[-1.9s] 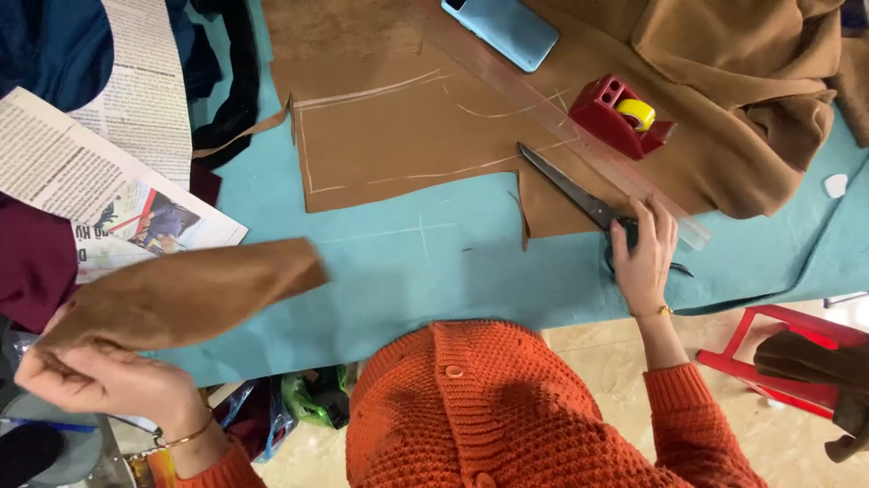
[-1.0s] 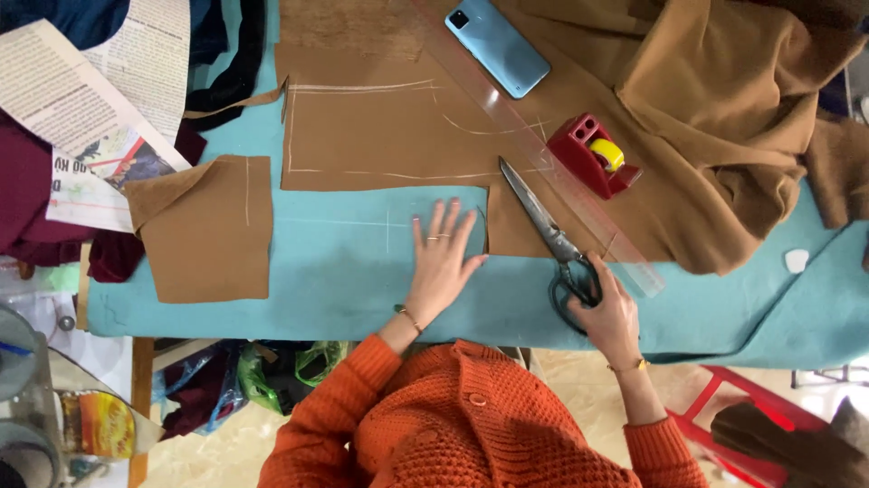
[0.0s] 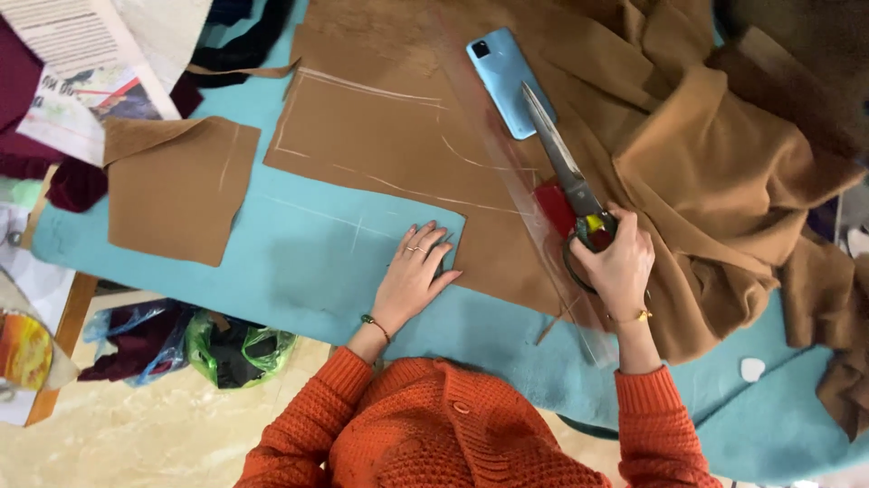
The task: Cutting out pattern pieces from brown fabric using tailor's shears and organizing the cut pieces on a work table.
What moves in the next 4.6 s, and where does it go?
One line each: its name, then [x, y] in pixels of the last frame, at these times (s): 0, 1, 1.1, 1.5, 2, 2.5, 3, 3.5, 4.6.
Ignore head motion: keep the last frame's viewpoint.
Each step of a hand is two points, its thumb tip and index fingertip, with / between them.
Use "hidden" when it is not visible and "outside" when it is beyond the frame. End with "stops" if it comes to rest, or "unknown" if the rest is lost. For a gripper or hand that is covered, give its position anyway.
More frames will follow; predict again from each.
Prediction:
black tailor's shears: [577, 190] [590, 181] [600, 171] [685, 123] [697, 161] [570, 281] [600, 288] [744, 311] [446, 280]
red tape dispenser with yellow tape: [563, 213] [572, 205] [582, 195] [653, 152] [636, 163] stops
long clear plastic ruler: [519, 183] [519, 183] [519, 183] [519, 183] [519, 183] [512, 193] [544, 193] [762, 200] [608, 265]
left hand: [463, 272]/[450, 245] [462, 272]/[452, 249] [462, 274]/[451, 249] [458, 273]/[448, 253] [459, 272]/[450, 252] [463, 280]/[455, 252] [460, 276]/[453, 253] [457, 274]/[446, 255] [344, 182]/[363, 177]
right hand: [576, 240]/[613, 217] [581, 229]/[623, 211] [588, 218]/[631, 199] [652, 170]/[700, 169] [670, 203]/[711, 197] [570, 326]/[601, 305] [591, 328]/[628, 319] [698, 340]/[734, 352] [468, 305]/[403, 292]

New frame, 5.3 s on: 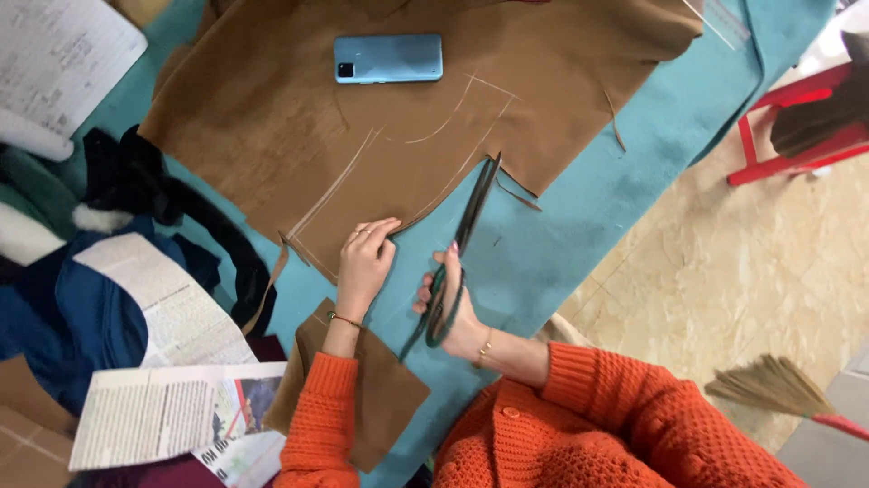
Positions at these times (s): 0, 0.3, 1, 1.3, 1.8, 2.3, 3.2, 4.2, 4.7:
black tailor's shears: [458, 248] [439, 220] [443, 205] [444, 203] [450, 207] stops
large chalk-marked brown fabric: [421, 108] [412, 108] [412, 107] [413, 107] [405, 106] stops
left hand: [384, 237]/[400, 222] [380, 239]/[395, 228] [375, 240]/[387, 231] stops
right hand: [452, 245]/[432, 259] [431, 212]/[413, 227] [436, 193]/[421, 217] [437, 193]/[422, 217] [442, 198]/[424, 220] stops

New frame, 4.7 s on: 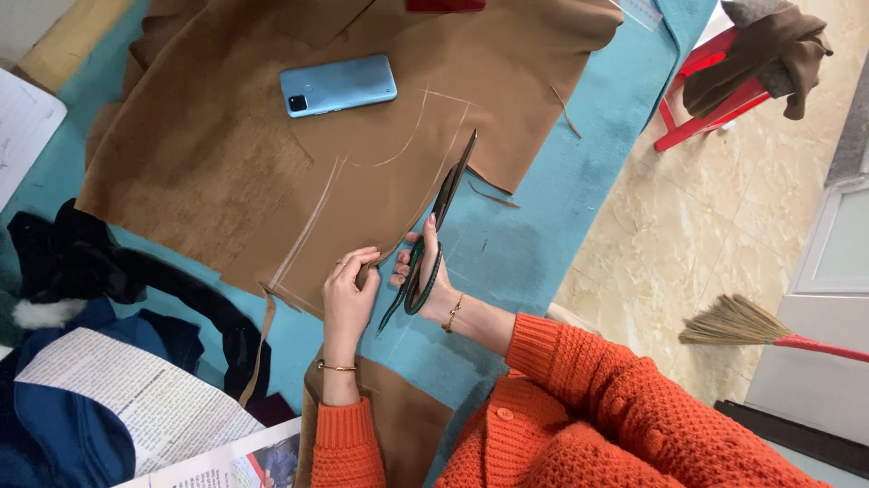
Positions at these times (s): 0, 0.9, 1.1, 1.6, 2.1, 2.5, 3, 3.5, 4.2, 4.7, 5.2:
black tailor's shears: [437, 221] [439, 215] [439, 216] [450, 193] [448, 191] [454, 183] [454, 179] [453, 180] [459, 175] [470, 180] [535, 179]
right hand: [429, 214]/[408, 239] [439, 205]/[416, 233] [443, 205]/[418, 234] [446, 184]/[423, 215] [451, 179]/[424, 209] [454, 172]/[429, 204] [450, 169]/[430, 202] [455, 169]/[434, 202] [462, 164]/[441, 197] [475, 165]/[451, 200] [555, 164]/[531, 196]

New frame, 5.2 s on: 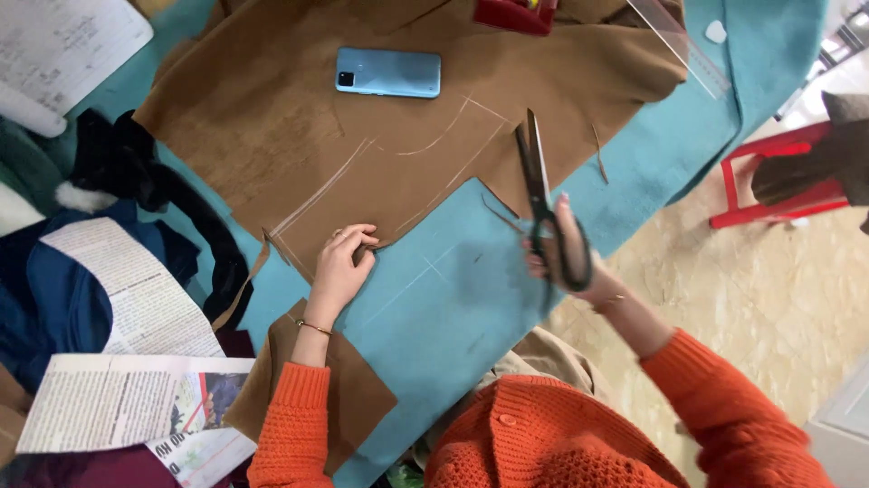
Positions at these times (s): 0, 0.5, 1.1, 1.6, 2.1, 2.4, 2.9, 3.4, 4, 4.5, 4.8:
black tailor's shears: [540, 207] [604, 174] [603, 142] [595, 145] [595, 145] [598, 143] [575, 134] [573, 139] [560, 132] stops
large chalk-marked brown fabric: [414, 119] [455, 84] stops
left hand: [369, 254]/[376, 245] [482, 154]/[472, 149] [491, 127]/[460, 103] [491, 125]/[460, 101] [490, 123]/[471, 95] [490, 123]/[469, 95] [490, 126]/[463, 98] stops
right hand: [562, 197]/[534, 223] [634, 143]/[605, 212] [627, 143]/[602, 164] [614, 147]/[608, 176] [612, 147]/[614, 173] [614, 143]/[616, 171] [591, 136]/[582, 163] [585, 136]/[583, 165] [569, 131]/[574, 158] stops

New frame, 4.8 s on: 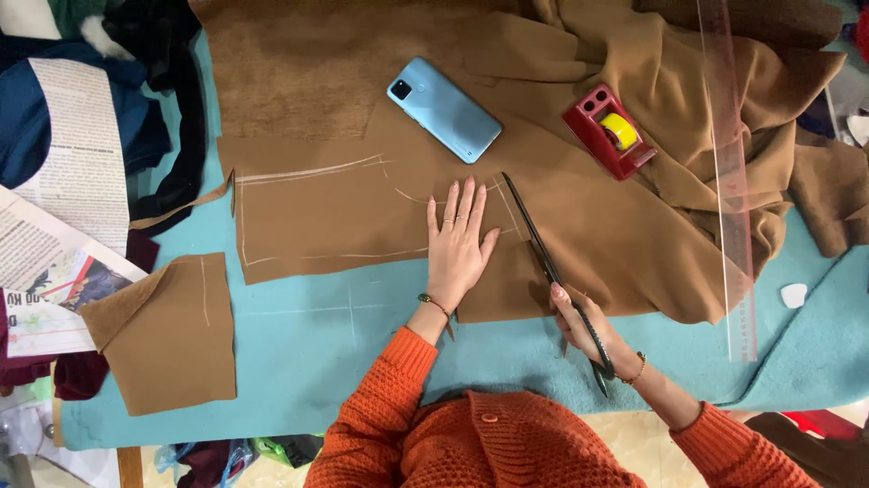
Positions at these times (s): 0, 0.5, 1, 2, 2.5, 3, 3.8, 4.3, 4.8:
black tailor's shears: [554, 278] [593, 279] [607, 257] [607, 262] [553, 318] [539, 363] [612, 342] [611, 114] [573, 81]
red tape dispenser with yellow tape: [608, 131] [608, 131] [608, 131] [608, 131] [608, 131] [608, 131] [608, 131] [593, 138] [575, 112]
left hand: [498, 230]/[485, 187] [492, 209]/[472, 175] [471, 131]/[446, 92] [453, 312]/[450, 296] [365, 304]/[349, 288] [288, 252]/[238, 255] [384, 245]/[378, 235] [517, 216]/[494, 177] [524, 212]/[490, 190]
right hand: [557, 284]/[553, 317] [602, 280]/[602, 321] [626, 263]/[632, 298] [651, 270]/[605, 270] [583, 324]/[561, 345] [567, 378]/[525, 366] [645, 377]/[619, 367] [593, 155]/[633, 121] [577, 113]/[601, 81]

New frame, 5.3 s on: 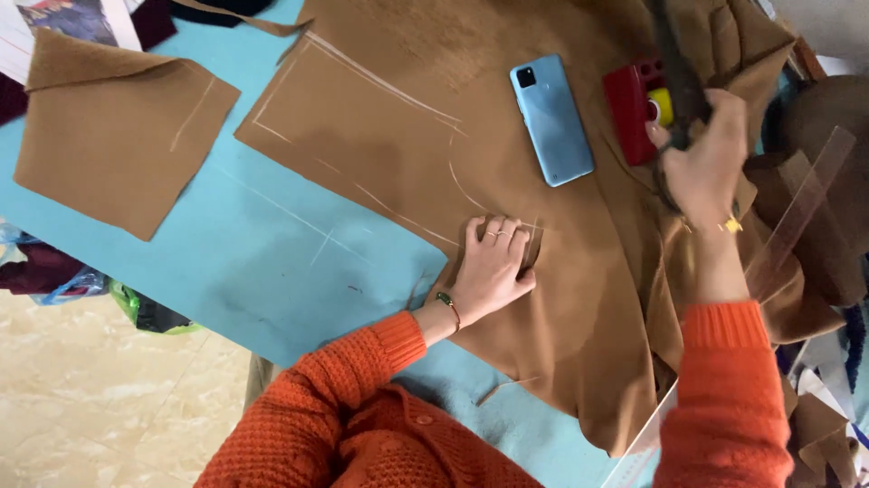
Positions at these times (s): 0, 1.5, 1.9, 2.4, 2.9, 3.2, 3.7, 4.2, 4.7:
black tailor's shears: [687, 95] [635, 247] [626, 248] [626, 249] [606, 250] [608, 255] [581, 256] [549, 260] [527, 267]
left hand: [528, 269]/[521, 238] [528, 264]/[530, 253] [528, 262]/[530, 252] [517, 265]/[532, 253] [515, 261]/[532, 254] [511, 261]/[531, 254] [528, 265]/[528, 261] [521, 302]/[528, 265] [504, 326]/[527, 279]
right hand: [656, 124]/[706, 93] [664, 277]/[633, 250] [654, 279]/[623, 248] [650, 281]/[624, 256] [616, 272]/[614, 276] [608, 274]/[617, 282] [582, 272]/[597, 284] [549, 277]/[562, 299] [526, 279]/[535, 310]

